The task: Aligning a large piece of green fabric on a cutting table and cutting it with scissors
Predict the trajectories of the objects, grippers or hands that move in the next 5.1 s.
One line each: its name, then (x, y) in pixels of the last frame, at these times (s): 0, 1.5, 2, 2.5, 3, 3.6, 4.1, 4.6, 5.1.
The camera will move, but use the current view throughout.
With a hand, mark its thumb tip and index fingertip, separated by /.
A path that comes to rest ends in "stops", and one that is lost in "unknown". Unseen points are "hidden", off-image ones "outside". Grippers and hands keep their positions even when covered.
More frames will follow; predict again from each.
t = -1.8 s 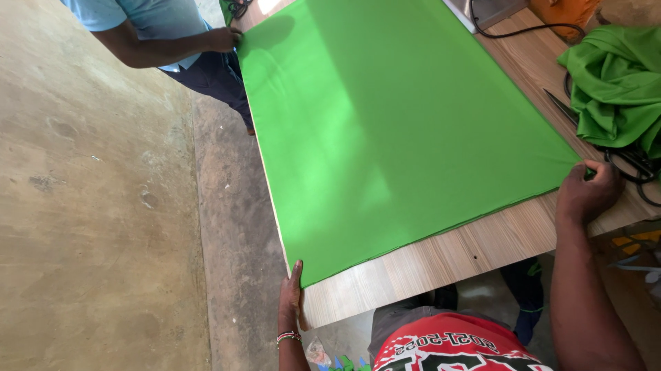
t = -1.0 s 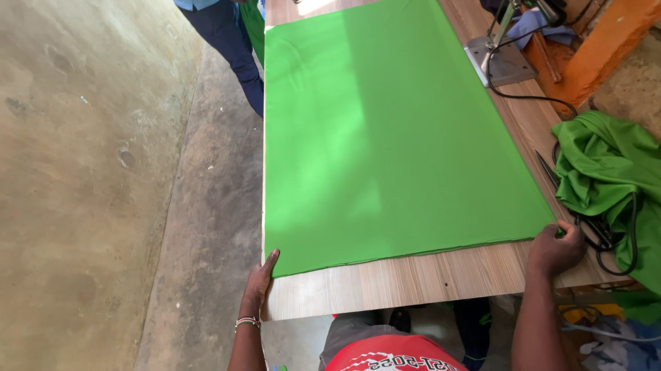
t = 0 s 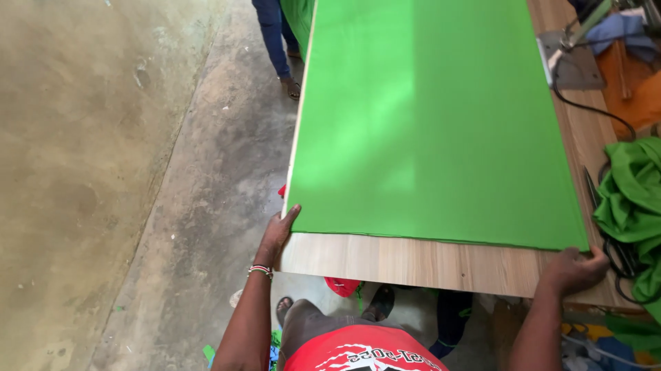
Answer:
large green fabric sheet: (297, 21) (221, 168) (172, 223) (195, 186) (199, 163) (224, 170) (228, 175) (206, 149) (227, 161)
left hand: (299, 207)/(302, 214) (190, 229)/(202, 214) (106, 264)/(119, 247) (119, 256)/(126, 231) (164, 237)/(173, 227) (179, 241)/(195, 237) (193, 224)/(181, 232) (193, 240)/(190, 224) (153, 243)/(159, 235)
right hand: (577, 255)/(593, 247) (249, 224)/(260, 214) (227, 301)/(230, 281) (219, 255)/(233, 234) (151, 293)/(165, 277) (228, 300)/(235, 298) (245, 312)/(257, 293) (207, 306)/(220, 309) (261, 229)/(264, 232)

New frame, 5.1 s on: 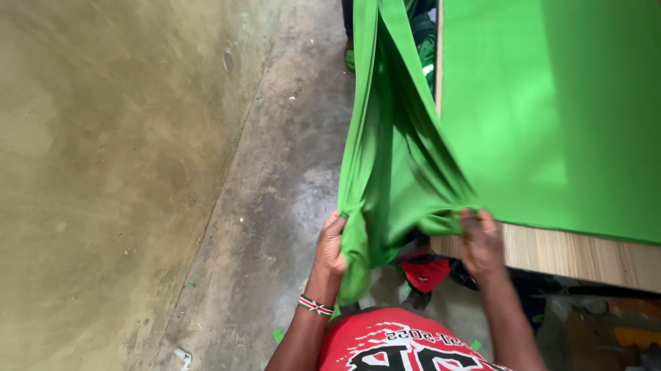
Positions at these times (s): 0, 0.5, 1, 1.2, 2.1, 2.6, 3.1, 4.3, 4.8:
large green fabric sheet: (390, 144) (387, 142) (379, 130) (375, 116) (385, 130) (376, 113) (373, 145) (341, 118) (217, 89)
left hand: (352, 216)/(351, 209) (410, 224)/(403, 216) (402, 218)/(403, 219) (399, 220)/(402, 217) (395, 220)/(396, 227) (395, 221)/(401, 223) (390, 219)/(399, 216) (360, 132)/(364, 141) unknown
right hand: (465, 209)/(465, 213) (415, 237)/(416, 239) (415, 238)/(417, 239) (406, 246)/(409, 245) (402, 248)/(403, 242) (407, 240)/(404, 231) (406, 230)/(399, 218) (382, 216)/(360, 221) (362, 261)/(351, 261)

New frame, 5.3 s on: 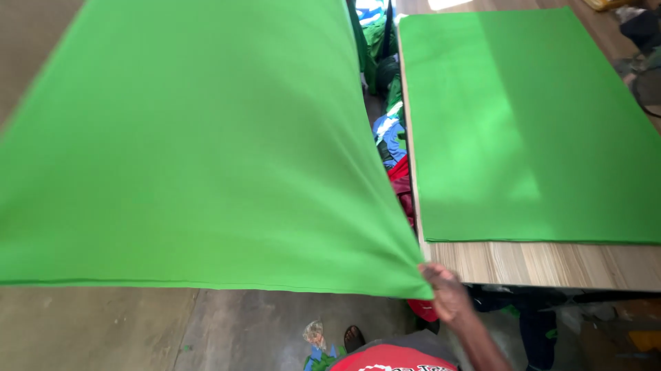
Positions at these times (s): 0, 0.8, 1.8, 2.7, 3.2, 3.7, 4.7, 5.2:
large green fabric sheet: (212, 155) (496, 130) (527, 122) (529, 134) (523, 141) (525, 142) (559, 132) (557, 129)
left hand: (22, 287)/(50, 304) (358, 241)/(357, 241) (416, 221)/(413, 221) (419, 232)/(416, 234) (422, 236)/(421, 237) (421, 236)/(418, 236) (458, 204)/(433, 191) (459, 204)/(436, 190)
right hand: (422, 269)/(423, 267) (660, 223)/outside outside outside outside outside outside outside

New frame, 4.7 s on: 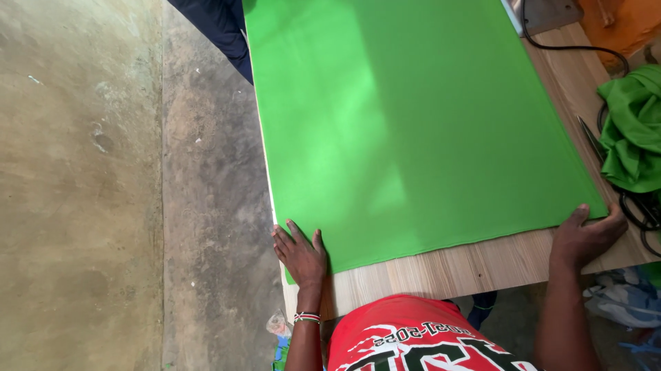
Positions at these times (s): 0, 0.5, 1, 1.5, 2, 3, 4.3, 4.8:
large green fabric sheet: (408, 124) (405, 120) (408, 120) (409, 118) (409, 119) (404, 126) (380, 117) (380, 117)
left hand: (315, 232)/(286, 223) (315, 233)/(287, 223) (315, 233)/(287, 224) (314, 234)/(287, 224) (314, 235)/(288, 223) (291, 250)/(289, 255) (285, 250)/(284, 256) (284, 253)/(282, 254)
right hand: (587, 210)/(613, 207) (589, 210)/(611, 208) (589, 211)/(609, 207) (589, 211)/(610, 208) (590, 211)/(611, 208) (597, 214)/(614, 211) (502, 255)/(536, 250) (477, 255)/(504, 247)

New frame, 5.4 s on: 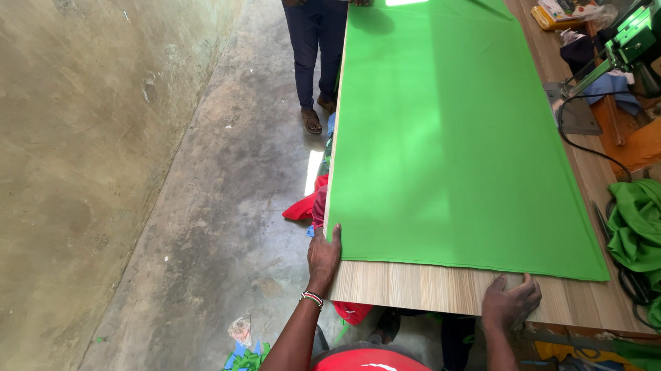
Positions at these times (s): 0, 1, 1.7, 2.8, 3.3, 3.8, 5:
left hand: (337, 226)/(326, 230) (337, 225)/(322, 226) (337, 224)/(321, 227) (337, 223)/(328, 234) (336, 223)/(325, 232) (334, 224)/(325, 231) (328, 239)/(321, 242)
right hand: (505, 279)/(527, 276) (504, 278)/(520, 275) (505, 279)/(522, 276) (505, 286)/(519, 281) (461, 287)/(472, 279) stops

